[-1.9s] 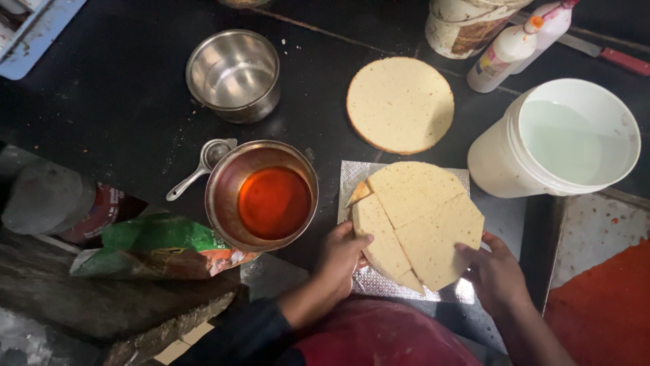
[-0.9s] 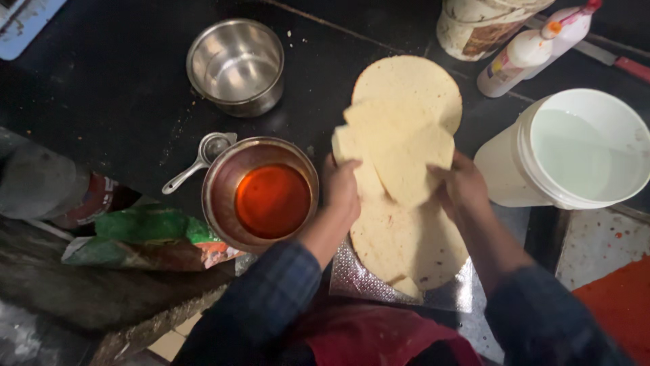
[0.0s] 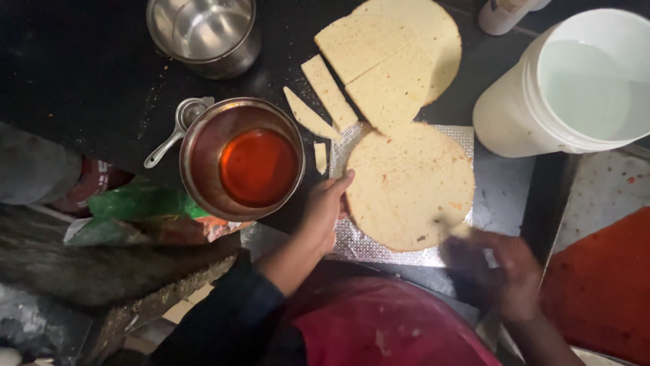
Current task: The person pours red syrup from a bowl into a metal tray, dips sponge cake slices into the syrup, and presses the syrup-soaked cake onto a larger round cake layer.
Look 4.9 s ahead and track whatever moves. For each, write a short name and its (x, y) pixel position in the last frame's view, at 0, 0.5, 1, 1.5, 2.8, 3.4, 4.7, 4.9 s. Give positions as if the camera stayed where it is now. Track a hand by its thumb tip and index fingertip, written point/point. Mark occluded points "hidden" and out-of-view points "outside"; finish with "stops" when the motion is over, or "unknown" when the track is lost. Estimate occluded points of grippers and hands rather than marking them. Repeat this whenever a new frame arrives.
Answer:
thick round cake layer: (409, 187) (431, 188) (471, 198) (649, 305) (616, 254) (619, 275) (594, 237) (586, 238)
small sponge cake wedge: (457, 230) (539, 207) stops
left hand: (353, 176)/(356, 187) (354, 155)/(392, 158) (456, 204)/(474, 177) outside outside outside (638, 156)/outside (634, 160)/outside
right hand: (471, 250)/(474, 235) (425, 208)/(442, 166) (464, 230)/(468, 192) (649, 326)/outside (618, 266)/(618, 245) outside outside/(643, 260) outside/(632, 259)

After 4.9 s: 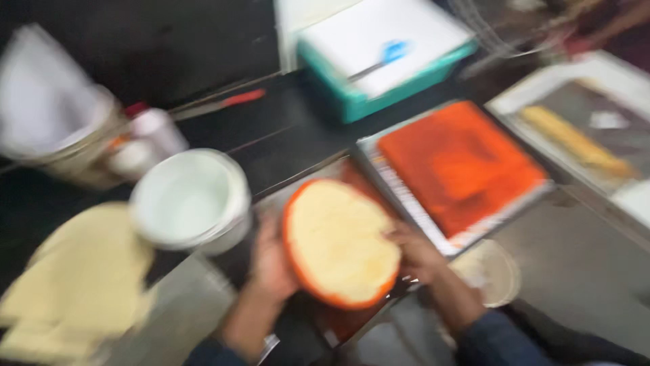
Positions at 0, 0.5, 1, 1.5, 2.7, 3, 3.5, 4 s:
thick round cake layer: (340, 243) (303, 273) (255, 304) (240, 314) (230, 338) stops
left hand: (270, 215)/(319, 211) (241, 281)/(267, 267) (207, 330)/(205, 308) (195, 349)/(185, 323) outside outside outside outside
right hand: (382, 234)/(374, 226) (341, 248)/(338, 226) (281, 282)/(278, 259) (264, 291)/(261, 269) outside/(223, 325) (276, 364)/(243, 320) outside/(249, 355) outside/(253, 346)

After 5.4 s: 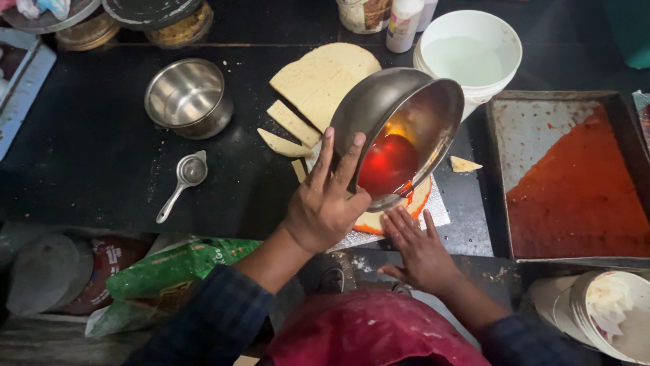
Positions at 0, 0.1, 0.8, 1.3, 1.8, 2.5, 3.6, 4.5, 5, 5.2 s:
steel syrup bowl: (396, 137) (396, 136) (387, 132) (375, 128) (340, 125) (328, 115) (344, 95) (365, 84) (383, 83) (387, 86)
left hand: (361, 186)/(345, 196) (360, 185)/(344, 197) (346, 179)/(333, 194) (334, 184)/(319, 197) (307, 186)/(294, 196) (295, 180)/(282, 188) (295, 155)/(290, 171) (305, 148)/(286, 166) (317, 156)/(298, 170) (323, 161)/(303, 171)
right hand: (381, 270)/(386, 212) (379, 262)/(389, 208) (380, 264)/(390, 206) (363, 269)/(369, 211) (347, 257)/(351, 201) (333, 240)/(336, 190) (339, 218)/(353, 172) (343, 224)/(365, 174) (340, 240)/(361, 189) (349, 237)/(373, 187)

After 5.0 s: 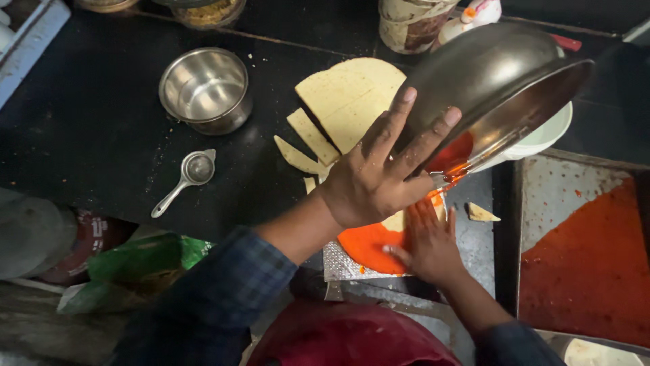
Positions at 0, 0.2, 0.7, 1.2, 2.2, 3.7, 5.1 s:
steel syrup bowl: (490, 100) (494, 104) (505, 117) (489, 130) (465, 116) (515, 132) (278, 213)
left hand: (422, 166)/(395, 177) (430, 173)/(401, 179) (435, 181)/(408, 183) (418, 182)/(401, 186) (413, 183)/(406, 180) (459, 197)/(425, 203) (292, 261)/(267, 263)
right hand: (384, 248)/(413, 199) (393, 246)/(424, 199) (398, 263)/(427, 213) (412, 282)/(431, 223) (409, 259)/(423, 205) (431, 291)/(448, 230) (432, 185)/(444, 164)

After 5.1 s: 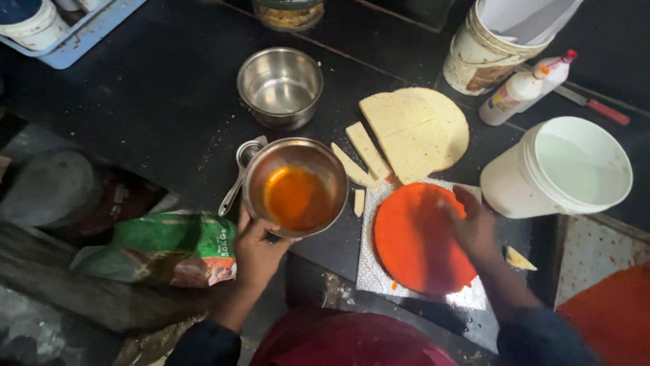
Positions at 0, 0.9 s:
steel syrup bowl: (297, 187) (284, 169)
broad sponge cake slice: (416, 150) (409, 123)
left hand: (297, 234)/(276, 228) (261, 255)/(231, 228)
right hand: (441, 204)/(455, 188) (439, 134)/(442, 125)

